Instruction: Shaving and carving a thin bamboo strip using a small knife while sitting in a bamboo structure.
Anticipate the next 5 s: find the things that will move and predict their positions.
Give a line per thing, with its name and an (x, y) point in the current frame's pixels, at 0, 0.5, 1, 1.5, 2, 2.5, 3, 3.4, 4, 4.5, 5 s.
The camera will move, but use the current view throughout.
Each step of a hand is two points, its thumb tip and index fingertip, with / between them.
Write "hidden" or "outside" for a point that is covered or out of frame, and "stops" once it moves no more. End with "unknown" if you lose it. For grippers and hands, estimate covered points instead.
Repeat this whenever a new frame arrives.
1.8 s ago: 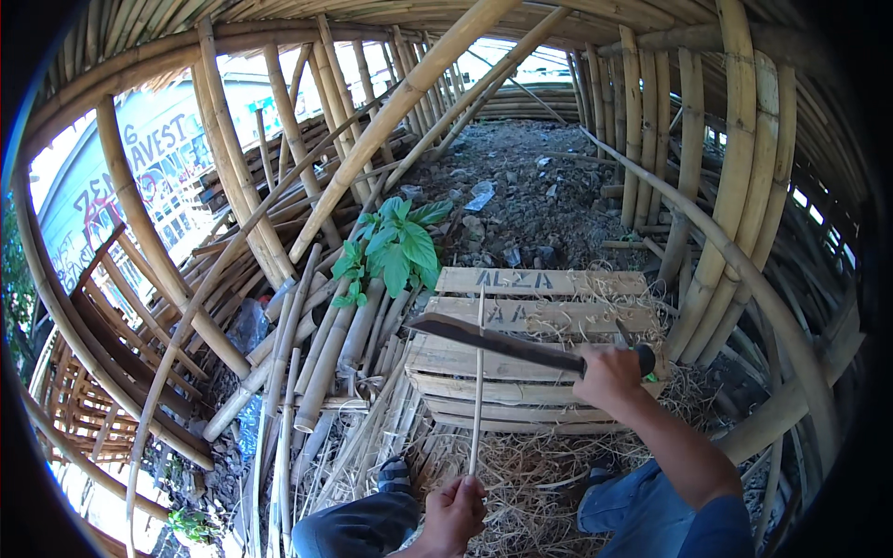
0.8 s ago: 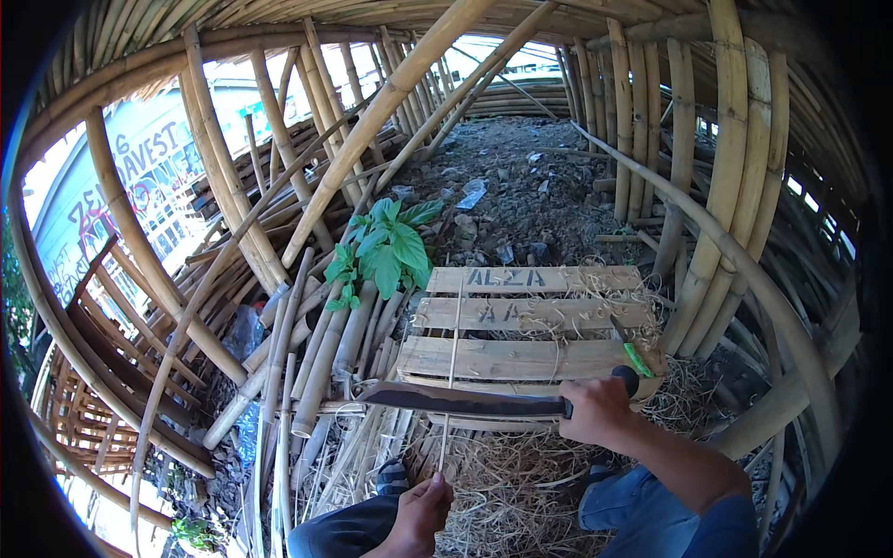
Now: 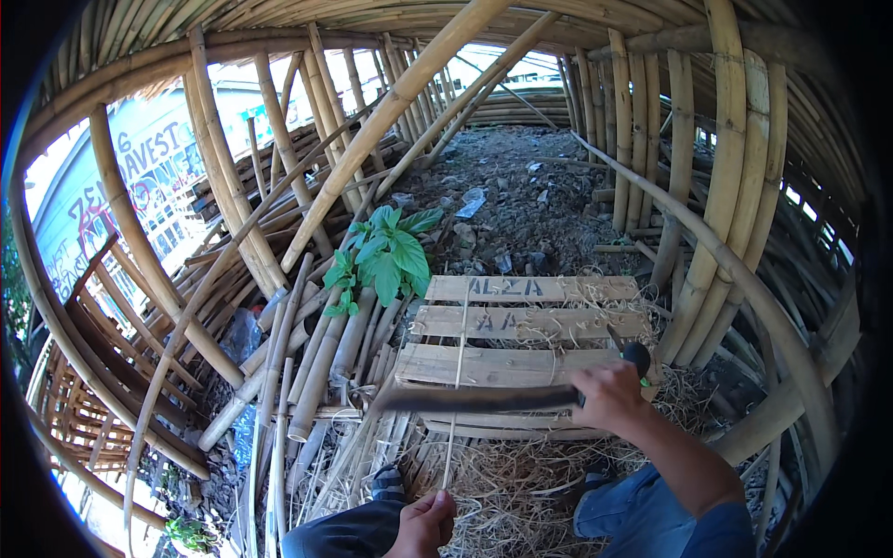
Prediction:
thin bamboo strip: (455, 402) (463, 409) (467, 410) (474, 391) (457, 407) (489, 408) (480, 411) (474, 407) (487, 407) (501, 418) (494, 413)
black-handled machete: (505, 399) (524, 358) (529, 352) (493, 405) (467, 454) (493, 390) (513, 357) (508, 351) (511, 337) (524, 315) (560, 282)
left hand: (443, 489)/(449, 506) (444, 498)/(450, 511) (448, 497)/(456, 511) (453, 469)/(472, 473) (448, 466)/(463, 474) (481, 508)/(487, 521) (464, 505)/(467, 529) (467, 493)/(469, 521) (471, 500)/(474, 533) (472, 511)/(468, 538) (455, 501)/(460, 523)
right hand: (575, 397)/(580, 387) (584, 375)/(589, 363) (594, 371)/(597, 356) (566, 405)/(571, 393) (544, 447)/(547, 434) (563, 401)/(567, 390) (580, 380)/(585, 367) (571, 373)/(578, 363) (574, 365)/(577, 353) (571, 353)/(578, 344) (601, 338)/(599, 333)

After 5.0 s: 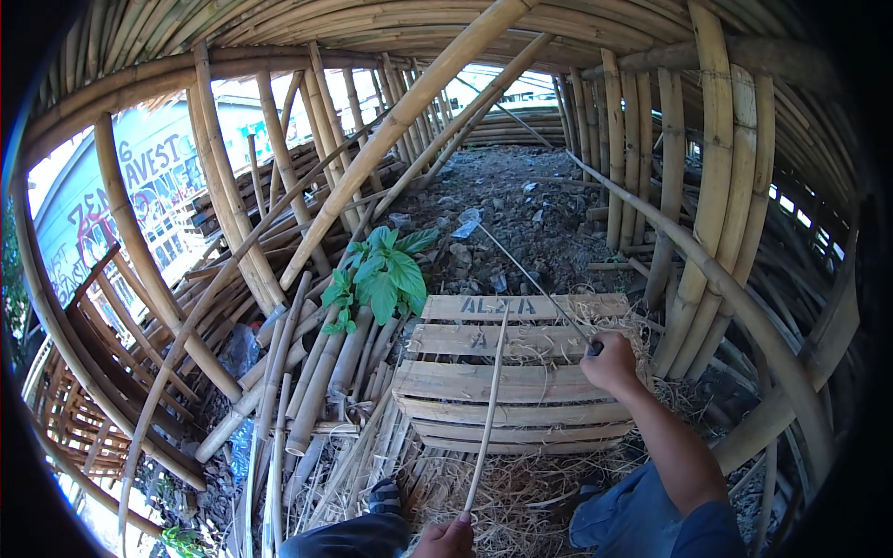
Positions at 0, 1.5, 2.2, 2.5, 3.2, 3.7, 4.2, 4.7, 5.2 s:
thin bamboo strip: (488, 425) (502, 435) (505, 437) (509, 437) (505, 446) (477, 436) (455, 413) (458, 401) (480, 398)
black-handled machete: (551, 300) (507, 341) (510, 337) (515, 337) (525, 325) (583, 290) (540, 354) (521, 369) (521, 369)
small green-handled knife: (630, 376) (630, 376) (630, 376) (630, 376) (630, 376) (630, 376) (630, 376) (606, 355) (622, 327)
left hand: (452, 511)/(457, 532) (454, 530)/(453, 542) (453, 527)/(451, 546) (461, 526)/(464, 550) (470, 531)/(462, 551) (450, 506)/(449, 533) (442, 459)/(446, 492) (445, 438)/(453, 471) (467, 430)/(483, 462)
right hand: (592, 352)/(590, 348) (565, 375)/(571, 370) (557, 387)/(562, 376) (566, 375)/(568, 359) (559, 381)/(561, 371) (595, 346)/(599, 347) (528, 381)/(549, 370) (599, 365)/(616, 360) (621, 336)/(623, 340)

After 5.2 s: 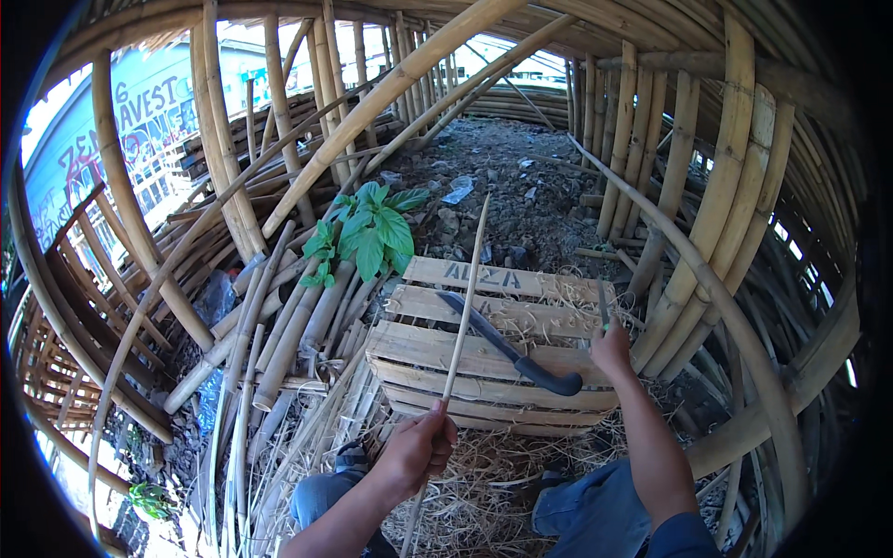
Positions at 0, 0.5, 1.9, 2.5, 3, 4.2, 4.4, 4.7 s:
thin bamboo strip: (452, 370) (452, 375) (464, 377) (468, 390) (470, 375) (452, 380) (459, 385) (490, 388)
small green-handled knife: (604, 315) (475, 379) (475, 351) (500, 314) (561, 290) (471, 328) (495, 302) (555, 274)
left hand: (436, 402)/(450, 437) (437, 411)/(454, 430) (453, 411)/(467, 433) (459, 434)/(467, 456) (454, 427)/(471, 450) (440, 421)/(455, 452) (449, 424)/(461, 455) (469, 445)/(478, 474)
right hand: (597, 325)/(598, 329) (467, 404)/(489, 406) (471, 385)/(486, 389) (505, 323)/(512, 338) (567, 290)/(563, 311) (488, 324)/(509, 329) (500, 301)/(517, 310) (553, 265)/(558, 292)

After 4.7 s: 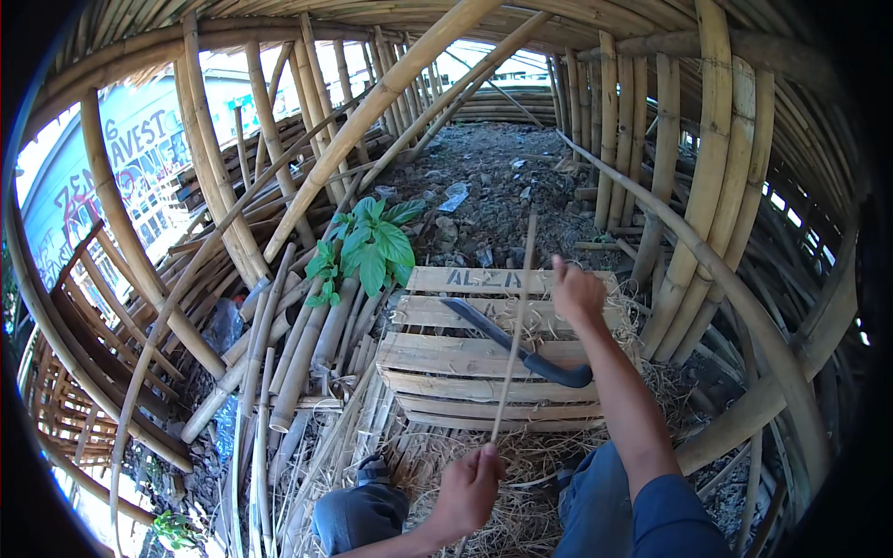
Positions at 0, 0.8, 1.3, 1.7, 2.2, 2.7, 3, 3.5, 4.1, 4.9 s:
thin bamboo strip: (505, 386) (453, 381) (472, 384) (488, 387) (475, 380) (464, 380) (476, 388) (499, 391) (494, 390) (492, 382)
small green-handled knife: (558, 268) (459, 383) (492, 340) (512, 301) (560, 277) (469, 394) (494, 338) (528, 292) (527, 295) (585, 269)
left hand: (489, 445)/(501, 473) (447, 426)/(466, 454) (464, 434)/(478, 463) (477, 437)/(490, 466) (461, 432)/(482, 458) (454, 429)/(479, 453) (465, 439)/(488, 463) (487, 445)/(509, 470) (482, 435)/(498, 460) (476, 447)/(491, 473)
right hand: (558, 260)/(566, 286) (461, 388)/(488, 382) (491, 338)/(518, 335) (509, 301)/(529, 307) (559, 273)/(558, 292) (473, 395)/(499, 390) (493, 345)/(520, 344) (528, 294)/(546, 300) (529, 299)/(546, 307) (585, 267)/(594, 283)

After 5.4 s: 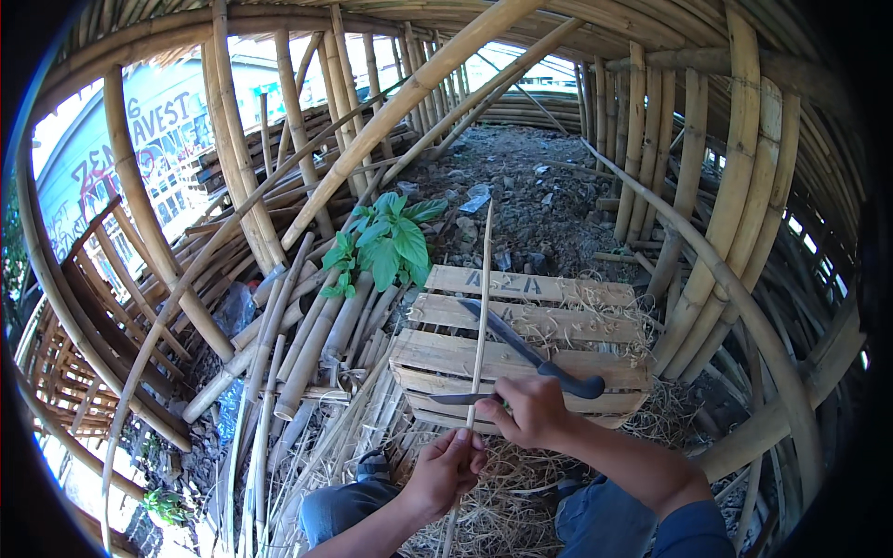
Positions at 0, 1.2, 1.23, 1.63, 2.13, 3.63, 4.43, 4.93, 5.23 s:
thin bamboo strip: (476, 379) (510, 392) (512, 392) (485, 384) (480, 392) (492, 400) (521, 432) (539, 439) (520, 443)
small green-handled knife: (477, 399) (545, 302) (539, 311) (561, 299) (489, 377) (605, 297) (492, 480) (492, 492) (535, 433)
left hand: (462, 431)/(483, 445) (496, 447)/(504, 468) (497, 448)/(505, 469) (472, 437)/(485, 457) (472, 444)/(481, 462) (470, 457)/(476, 476) (474, 484)/(483, 507) (481, 505)/(490, 513) (470, 503)/(470, 525)
right hand: (484, 400)/(507, 398) (550, 307)/(565, 314) (546, 308)/(562, 314) (563, 310)/(572, 326) (487, 388)/(513, 385) (607, 298)/(615, 313) (495, 489)/(494, 508) (497, 489)/(501, 511) (535, 443)/(538, 468)

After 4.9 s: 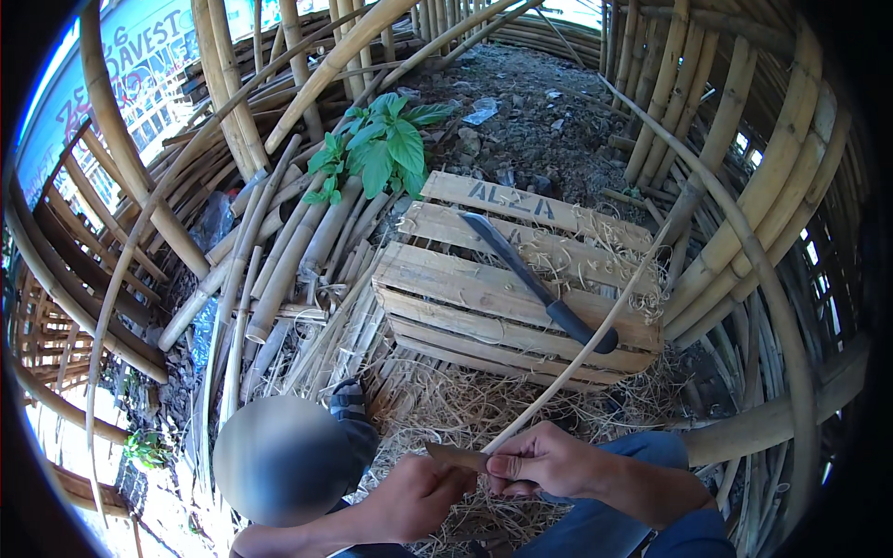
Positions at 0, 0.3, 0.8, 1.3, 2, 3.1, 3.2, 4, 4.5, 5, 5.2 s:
thin bamboo strip: (541, 400) (518, 401) (518, 407) (483, 397) (503, 406) (498, 400) (495, 403) (506, 404) (508, 399) stops
small green-handled knife: (481, 462) (539, 393) (479, 455) (557, 366) (485, 443) (548, 368) (533, 386) (530, 387) (529, 417) (534, 383) (566, 344)
left hand: (467, 475)/(476, 482) (454, 471)/(452, 494) (457, 479)/(471, 472) (431, 473)/(441, 465) (461, 467)/(467, 460) (448, 475)/(450, 473) (448, 475)/(450, 471) (442, 486)/(449, 484) (444, 484)/(452, 473) (442, 486)/(451, 470) (440, 490)/(452, 475)
right hand: (489, 460)/(490, 485) (538, 406)/(538, 436) (485, 454)/(489, 482) (558, 372)/(553, 405) (490, 443)/(491, 470) (542, 382)/(540, 412) (539, 390)/(537, 419) (531, 402)/(534, 425) (537, 396)/(539, 420) (542, 395)/(546, 414) (557, 368)/(561, 394)

